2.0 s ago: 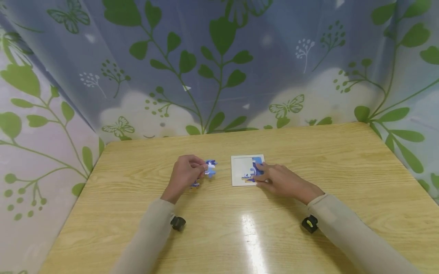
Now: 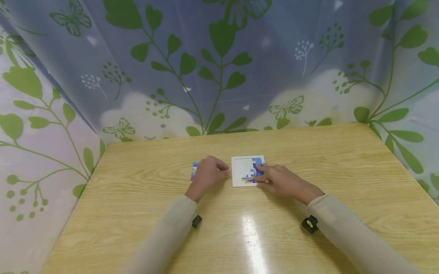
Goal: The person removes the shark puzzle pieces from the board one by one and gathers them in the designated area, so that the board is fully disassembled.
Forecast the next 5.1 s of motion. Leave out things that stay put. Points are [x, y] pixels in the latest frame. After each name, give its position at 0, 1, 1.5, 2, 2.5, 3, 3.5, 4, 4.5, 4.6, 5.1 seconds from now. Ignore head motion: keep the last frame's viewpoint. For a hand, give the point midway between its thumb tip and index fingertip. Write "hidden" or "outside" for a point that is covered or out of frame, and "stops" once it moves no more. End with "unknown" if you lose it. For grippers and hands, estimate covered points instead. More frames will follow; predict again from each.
dark blue and orange edge puzzle piece: [248, 180] [248, 180] [249, 179] [250, 179] [249, 176] [231, 175] [214, 177] [207, 184] stops
left hand: [229, 169] [245, 176] [245, 176] [246, 174] [243, 172] [226, 170] [211, 172] [204, 179] [205, 181] stops

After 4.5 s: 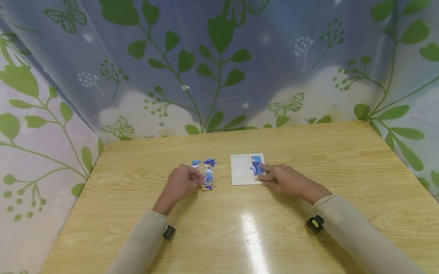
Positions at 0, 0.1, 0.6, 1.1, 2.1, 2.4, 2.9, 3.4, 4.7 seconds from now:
sky blue corner puzzle piece: [257, 159] [257, 159] [257, 159] [257, 159] [257, 159] [257, 159] [257, 159] [257, 158] [232, 154]
left hand: [204, 180] [204, 181] [206, 180] [219, 170] [250, 163] [251, 163] [253, 162] [253, 160] [228, 156]

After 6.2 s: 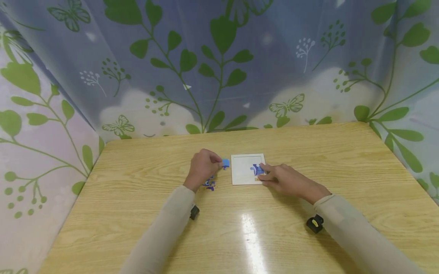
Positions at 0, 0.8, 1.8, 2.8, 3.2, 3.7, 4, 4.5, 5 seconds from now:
dark blue shark body puzzle piece: [257, 169] [257, 169] [258, 169] [255, 166] [242, 165] [226, 166] [223, 173] stops
left hand: [223, 162] [247, 168] [250, 167] [247, 165] [235, 164] [220, 166] [216, 171] [218, 173] [223, 170]

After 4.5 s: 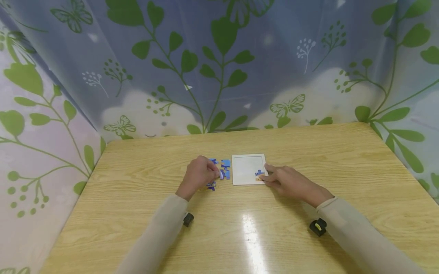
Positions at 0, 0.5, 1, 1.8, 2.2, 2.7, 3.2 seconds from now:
orange and blue corner puzzle piece: [260, 177] [260, 177] [260, 177] [260, 176] [261, 175] [246, 166] [227, 179]
left hand: [219, 173] [224, 170] [251, 173] [255, 173] [256, 172] [242, 162] [223, 175]

